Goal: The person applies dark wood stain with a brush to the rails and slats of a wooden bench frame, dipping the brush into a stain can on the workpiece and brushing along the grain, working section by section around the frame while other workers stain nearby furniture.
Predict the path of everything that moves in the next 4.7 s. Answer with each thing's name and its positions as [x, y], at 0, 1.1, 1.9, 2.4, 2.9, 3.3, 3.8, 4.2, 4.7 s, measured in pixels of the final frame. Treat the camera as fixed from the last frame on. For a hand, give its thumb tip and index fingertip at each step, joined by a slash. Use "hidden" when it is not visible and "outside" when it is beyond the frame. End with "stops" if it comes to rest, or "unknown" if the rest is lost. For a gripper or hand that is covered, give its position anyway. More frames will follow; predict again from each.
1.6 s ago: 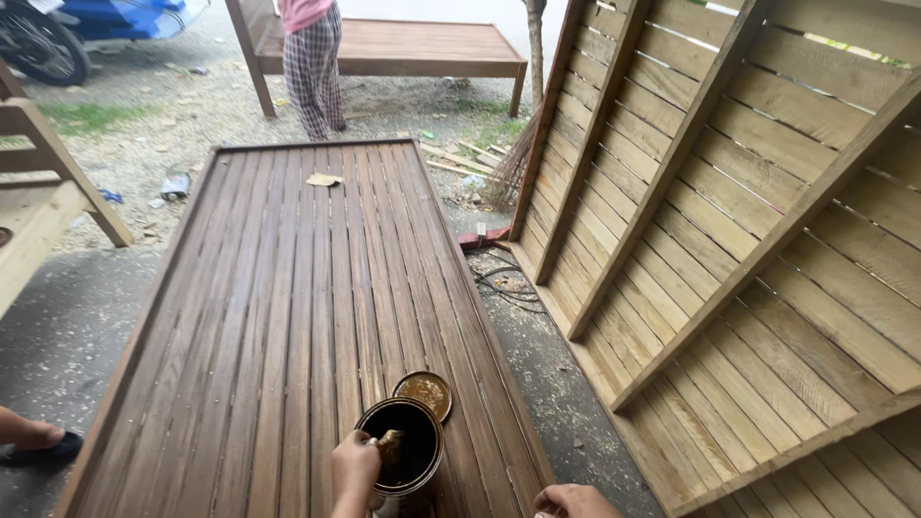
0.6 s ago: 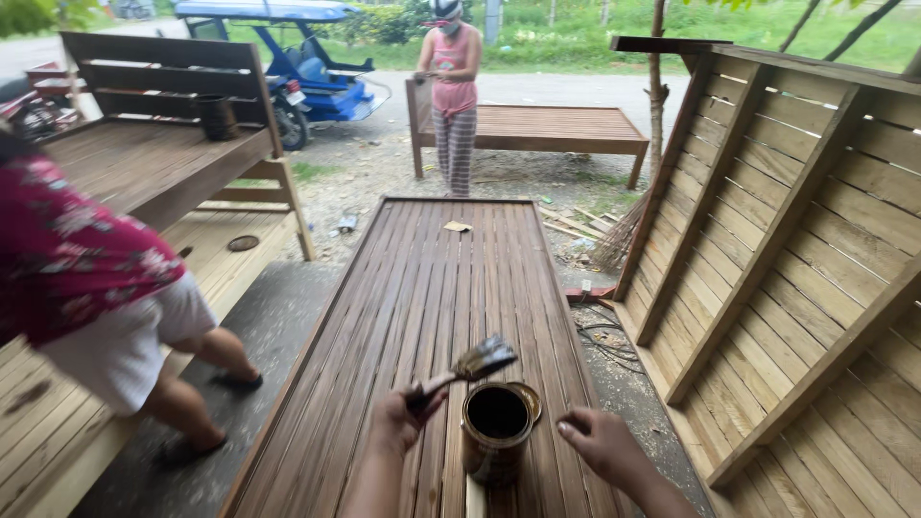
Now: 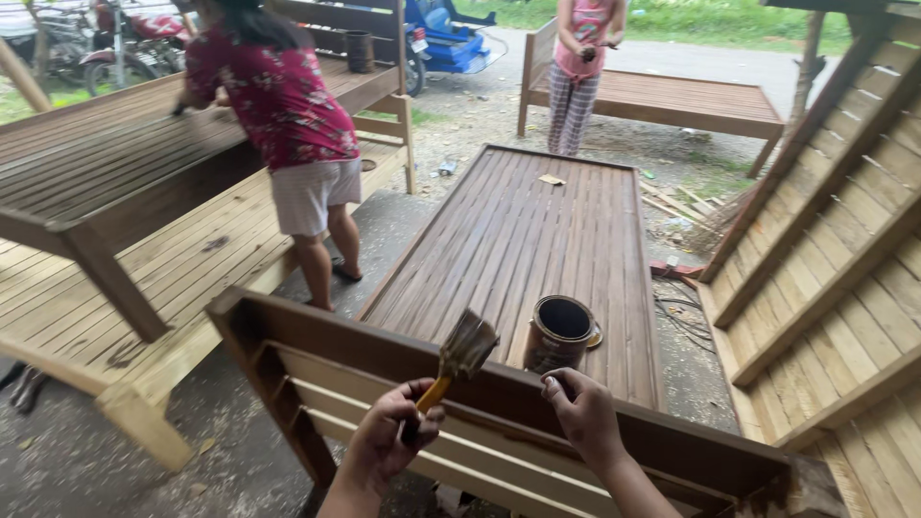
paintbrush with yellow and black handle: [449, 370] [356, 367] [315, 364] [284, 362] [389, 371] [493, 395] [478, 392] [366, 363] [453, 405]
left hand: [421, 410]/[432, 386] [376, 375]/[368, 374] [334, 369]/[338, 370] [312, 365]/[315, 373] [417, 390]/[414, 390] [508, 428]/[506, 417] [463, 421]/[475, 387] [372, 385]/[364, 354] [431, 410]/[439, 394]
right hand: [550, 380]/[546, 379] [438, 398]/[442, 392] [427, 403]/[416, 364] [427, 399]/[416, 363] [469, 399]/[467, 384] [558, 415]/[561, 406] [564, 424]/[568, 415] [552, 425]/[557, 417] [491, 412]/[483, 415]

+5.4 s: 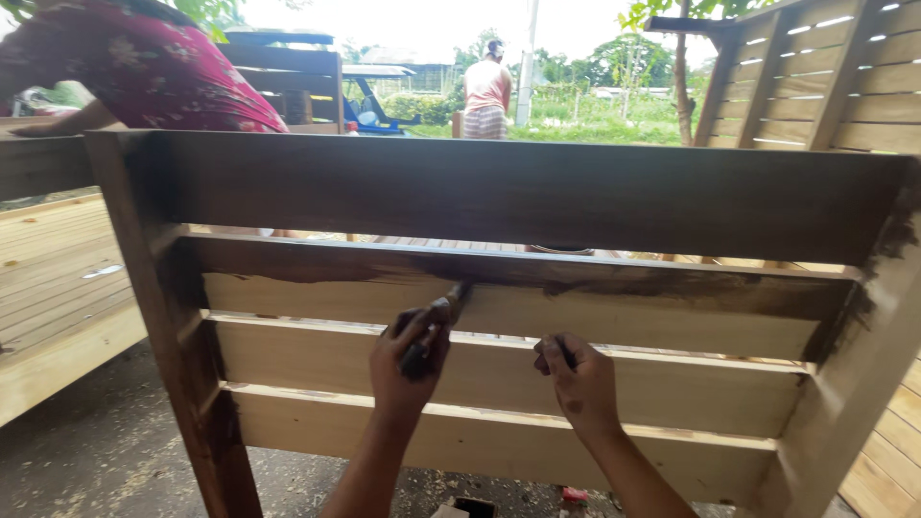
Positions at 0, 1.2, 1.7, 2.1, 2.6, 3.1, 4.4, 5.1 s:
paintbrush with yellow and black handle: [440, 319] [249, 276] [457, 310] [392, 321] [165, 288] [118, 283] [800, 323] [503, 303]
left hand: [445, 331]/[438, 311] [257, 258]/[246, 257] [477, 321]/[483, 301] [394, 328]/[394, 316] [173, 283]/[165, 284] [129, 273]/[129, 273] [806, 390]/[821, 346] [510, 314]/[499, 311]
right hand: [546, 339]/[539, 353] [554, 346]/[547, 356] [557, 335]/[553, 344] [547, 333]/[541, 340] [508, 344]/[506, 357] [500, 362]/[501, 370] [697, 370]/[748, 322] [684, 374]/[757, 338]

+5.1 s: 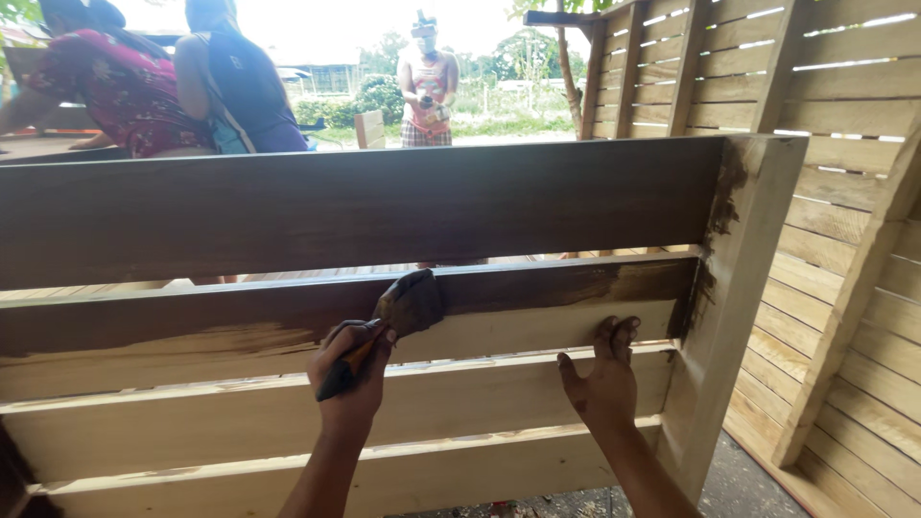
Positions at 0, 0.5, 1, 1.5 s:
paintbrush with yellow and black handle: [383, 325] [537, 305] [669, 290] [644, 303]
left hand: [391, 334]/[380, 334] [540, 317]/[537, 310] [667, 304]/[671, 291] [652, 321]/[655, 308]
right hand: [562, 357]/[613, 316] [578, 367]/[612, 316] [612, 385]/[647, 341] [625, 379]/[639, 339]

